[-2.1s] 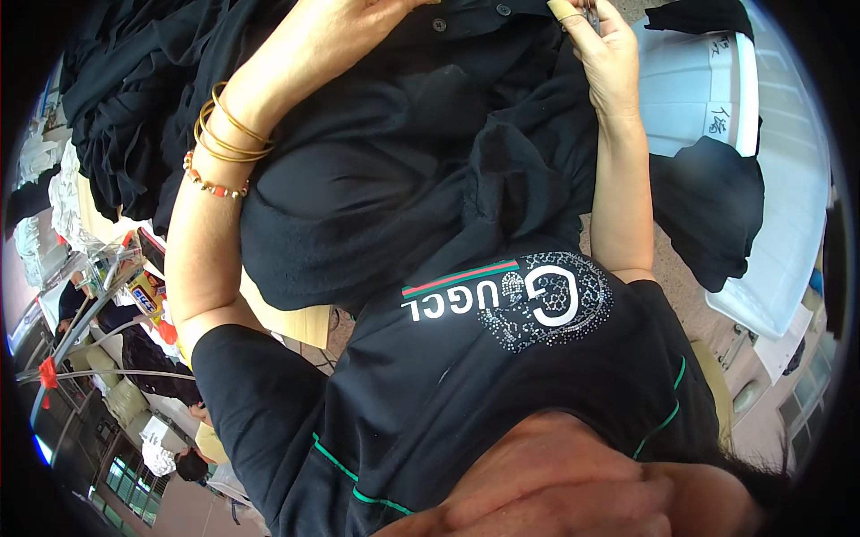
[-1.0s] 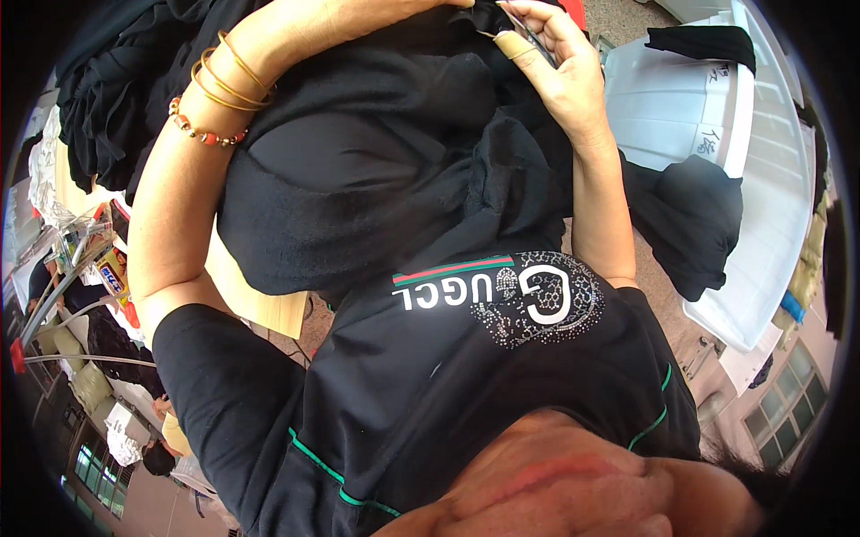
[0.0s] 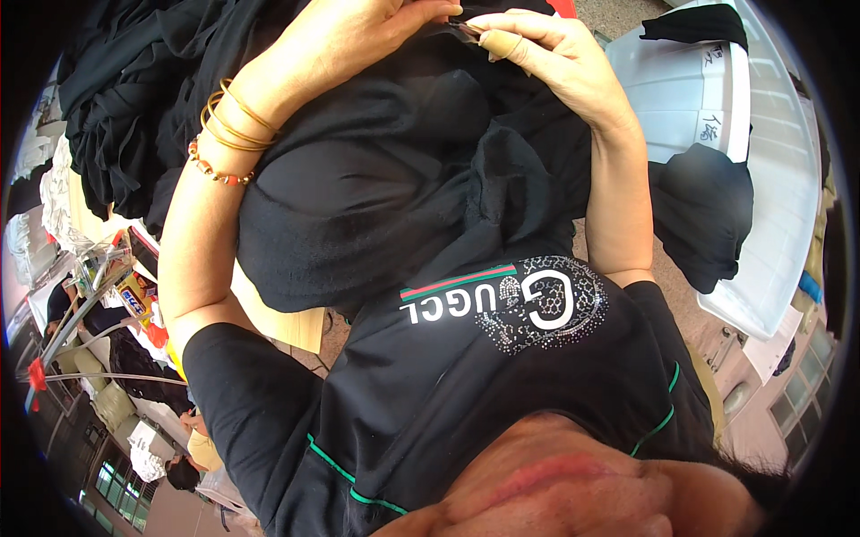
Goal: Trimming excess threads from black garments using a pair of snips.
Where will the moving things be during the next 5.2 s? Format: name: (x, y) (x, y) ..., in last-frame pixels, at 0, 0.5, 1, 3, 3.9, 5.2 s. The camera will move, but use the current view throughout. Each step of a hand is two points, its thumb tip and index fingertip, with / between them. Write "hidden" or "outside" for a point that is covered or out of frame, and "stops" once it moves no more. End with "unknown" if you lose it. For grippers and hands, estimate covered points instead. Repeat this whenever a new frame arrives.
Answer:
metal thread snips: (469, 30) (460, 40) (531, 16) (569, 17) (590, 15) hidden
black buttoned garment: (417, 121) (416, 127) (414, 123) (341, 91) (440, 171) (372, 104)
left hand: (447, 5)/(446, 2) (451, 8)/(444, 3) (431, 13)/(433, 16) (135, 19)/(109, 25) (448, 140)/(423, 117) unknown
right hand: (489, 41)/(470, 29) (478, 42)/(460, 36) (523, 29)/(516, 3) (563, 27)/outside (571, 27)/outside (608, 33)/(598, 21)

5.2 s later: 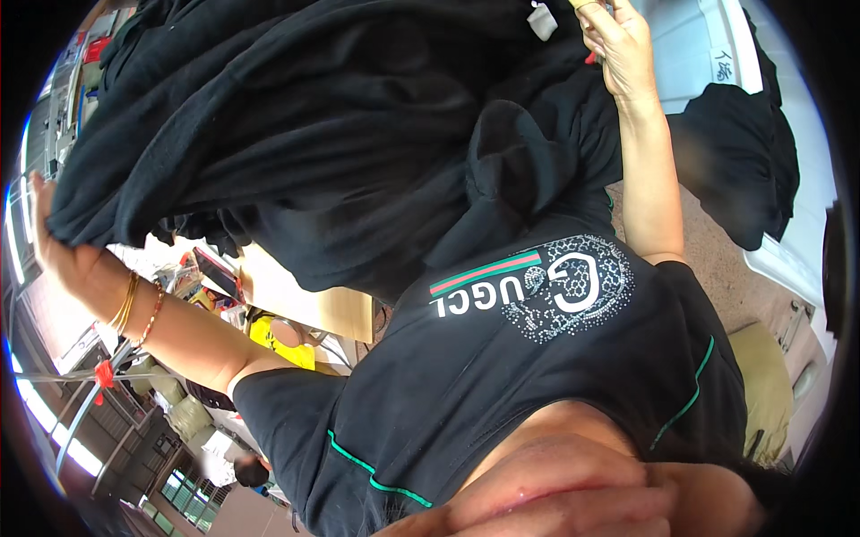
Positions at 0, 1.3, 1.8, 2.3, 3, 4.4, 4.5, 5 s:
metal thread snips: hidden outside outside outside (412, 23) outside outside outside
black buttoned garment: (363, 114) (386, 104) (333, 83) (337, 95) (355, 124) (413, 63) (415, 67) (371, 95)
left hand: (48, 187)/(52, 169) (245, 63)/(248, 20) unknown
right hand: outside outside outside (346, 39)/(329, 26) (387, 68)/(365, 31) outside outside outside

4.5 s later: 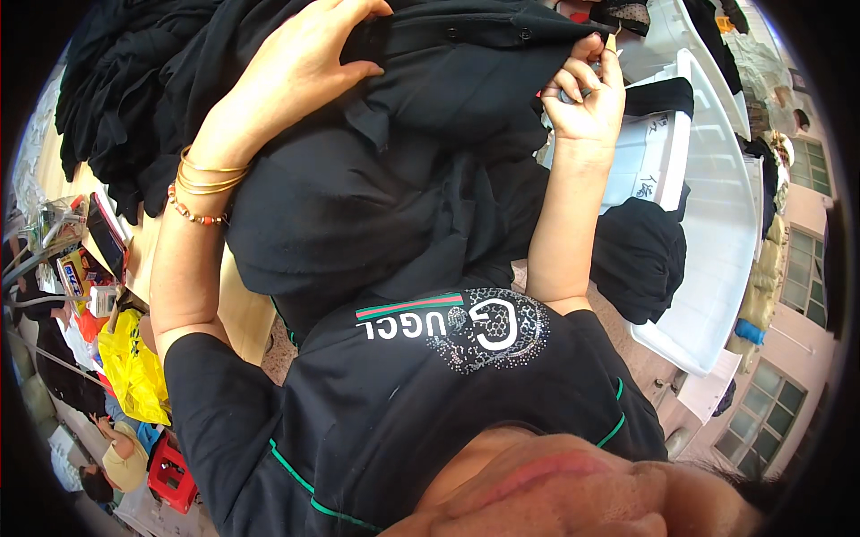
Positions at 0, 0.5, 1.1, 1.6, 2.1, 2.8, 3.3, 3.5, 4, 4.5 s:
metal thread snips: (564, 93) (535, 94) (497, 88) (450, 84) (432, 76) (410, 66) (371, 56) (363, 58) (364, 60) (368, 64)
black buttoned garment: (423, 114) (382, 119) (374, 153) (368, 152) (359, 153) (343, 168) (342, 164) (333, 166) stops
left hand: (374, 58)/(392, 9) (231, 57)/(258, 29) (293, 64)/(314, 38) (305, 74)/(308, 60) (328, 65)/(329, 52) (297, 73)/(298, 62) (312, 73)/(309, 61) stops
right hand: (613, 44)/(604, 43) (565, 46)/(555, 48) (509, 61)/(499, 63) (443, 94)/(450, 52) (437, 92)/(438, 59) (415, 80)/(406, 42) (377, 65)/(366, 35) (373, 66)/(360, 37) (375, 68)/(359, 40) (379, 70)/(367, 44)

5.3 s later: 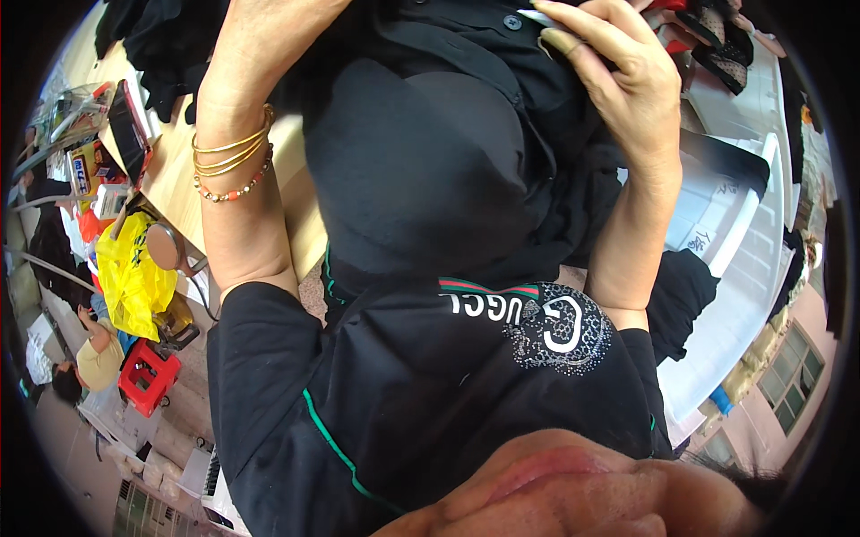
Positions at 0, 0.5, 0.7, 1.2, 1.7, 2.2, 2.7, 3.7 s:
metal thread snips: (543, 19) (490, 4) outside outside outside outside outside outside
black buttoned garment: (450, 114) (436, 109) (436, 108) (437, 106) (438, 103) (434, 106) stops
right hand: (550, 32)/outside (493, 16)/outside (473, 3)/outside (472, 5)/outside (483, 7)/outside (474, 11)/outside (470, 6)/outside (485, 8)/outside

